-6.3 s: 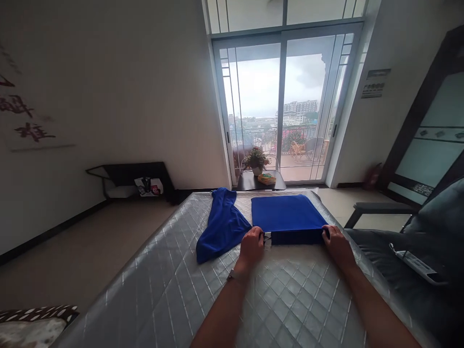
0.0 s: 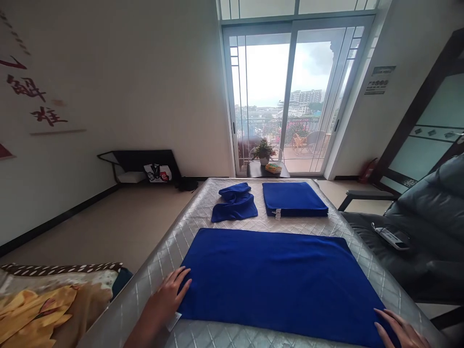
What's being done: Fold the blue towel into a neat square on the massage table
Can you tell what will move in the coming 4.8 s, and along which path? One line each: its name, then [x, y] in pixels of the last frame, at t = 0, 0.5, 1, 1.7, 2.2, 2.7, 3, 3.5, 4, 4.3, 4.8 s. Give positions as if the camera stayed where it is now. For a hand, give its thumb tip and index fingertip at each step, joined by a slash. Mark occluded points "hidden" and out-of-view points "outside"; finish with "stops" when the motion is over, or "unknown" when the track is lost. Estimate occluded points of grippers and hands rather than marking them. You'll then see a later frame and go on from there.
left hand: [186, 281]/[189, 272] [160, 305]/[168, 303] [161, 305]/[170, 298] [243, 242]/[239, 231] [212, 238]/[207, 229] [234, 241]/[235, 234] [268, 247]/[267, 236] [214, 238]/[207, 230] [230, 237]/[225, 228] [271, 248]/[269, 236] [209, 238]/[205, 229]

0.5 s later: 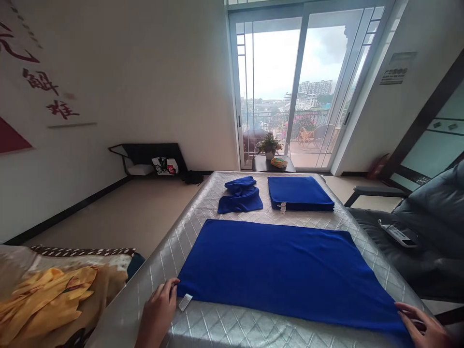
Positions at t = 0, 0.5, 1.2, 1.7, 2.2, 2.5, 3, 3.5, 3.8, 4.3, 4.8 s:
left hand: [173, 285]/[180, 283] [174, 285]/[182, 280] [249, 232]/[245, 222] [219, 228]/[214, 219] [240, 231]/[241, 225] [273, 237]/[272, 227] [220, 228]/[214, 220] [236, 227]/[231, 218] [276, 238]/[275, 228] [216, 228]/[212, 219] [272, 237]/[271, 227]

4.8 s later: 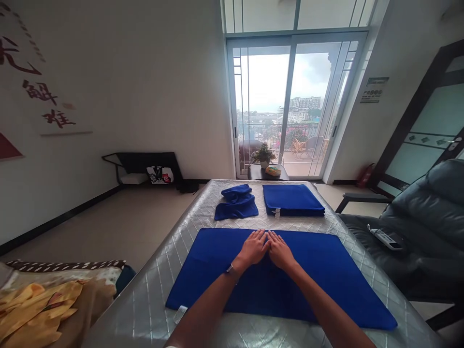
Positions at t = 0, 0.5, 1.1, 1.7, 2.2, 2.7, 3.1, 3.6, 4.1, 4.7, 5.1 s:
left hand: [267, 241]/[266, 232] [211, 235]/[207, 227] [251, 266]/[249, 249] [228, 268]/[223, 251] [198, 285]/[200, 266] [180, 292]/[188, 272] [259, 255]/[261, 244] [245, 238]/[241, 228] [217, 233]/[211, 225] stops
right hand: [270, 243]/[269, 233] [326, 243]/[329, 235] [269, 263]/[272, 248] [307, 274]/[308, 258] [326, 293]/[327, 273] [358, 299]/[358, 281] [283, 252]/[282, 240] [293, 242]/[295, 233] [334, 243]/[338, 236] stops

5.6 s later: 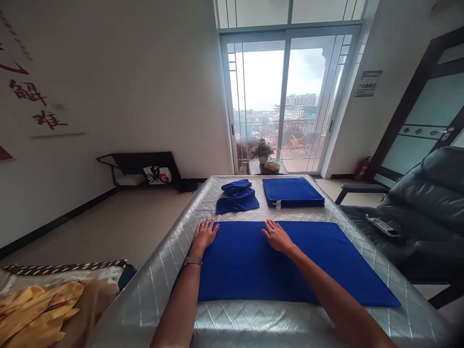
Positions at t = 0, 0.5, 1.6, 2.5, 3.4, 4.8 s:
left hand: [218, 226]/[213, 219] [218, 226]/[213, 219] [242, 228]/[234, 220] [213, 226]/[205, 221] [228, 224]/[215, 219] [211, 238]/[203, 229]
right hand: [263, 230]/[265, 221] [320, 230]/[323, 222] [327, 231]/[331, 223] [266, 231]/[268, 222] [324, 228]/[329, 222] [280, 231]/[280, 222]

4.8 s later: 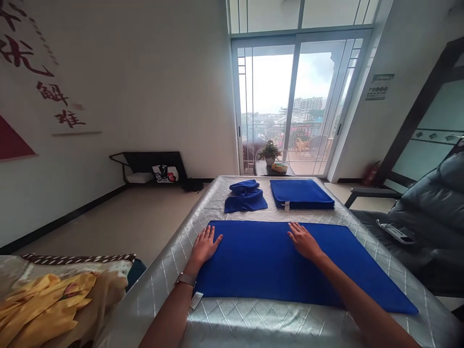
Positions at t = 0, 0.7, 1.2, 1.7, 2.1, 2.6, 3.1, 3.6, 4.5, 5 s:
left hand: [221, 236]/[213, 227] [220, 236]/[212, 227] [279, 231]/[273, 222] [221, 227]/[212, 220] unknown
right hand: [290, 232]/[290, 223] [339, 235]/[344, 228] [338, 235]/[343, 228] [339, 235]/[344, 228] [283, 232]/[284, 223] [333, 234]/[335, 226] [336, 232]/[339, 225] unknown

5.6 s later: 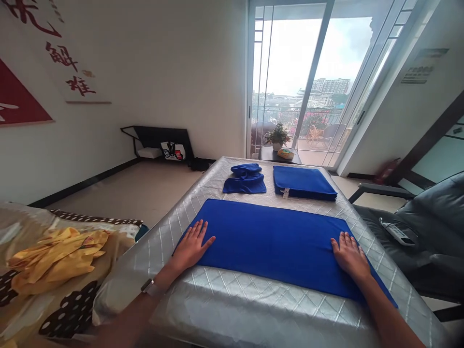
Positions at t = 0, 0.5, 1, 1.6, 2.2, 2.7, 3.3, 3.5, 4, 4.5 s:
left hand: [212, 239]/[206, 223] [211, 240]/[205, 224] [196, 242]/[196, 227] [269, 259]/[268, 237] [200, 245]/[194, 228] [266, 256]/[263, 235] [207, 244]/[199, 226] [206, 243]/[198, 227] [206, 241]/[198, 227] [263, 240]/[260, 222]
right hand: [332, 242]/[342, 234] [294, 260]/[299, 243] [356, 279]/[356, 265] [270, 250]/[274, 235] [358, 280]/[355, 265] [355, 280]/[352, 266] [308, 252]/[314, 239] [268, 246]/[274, 232] [350, 263]/[357, 251] [351, 262]/[358, 251]

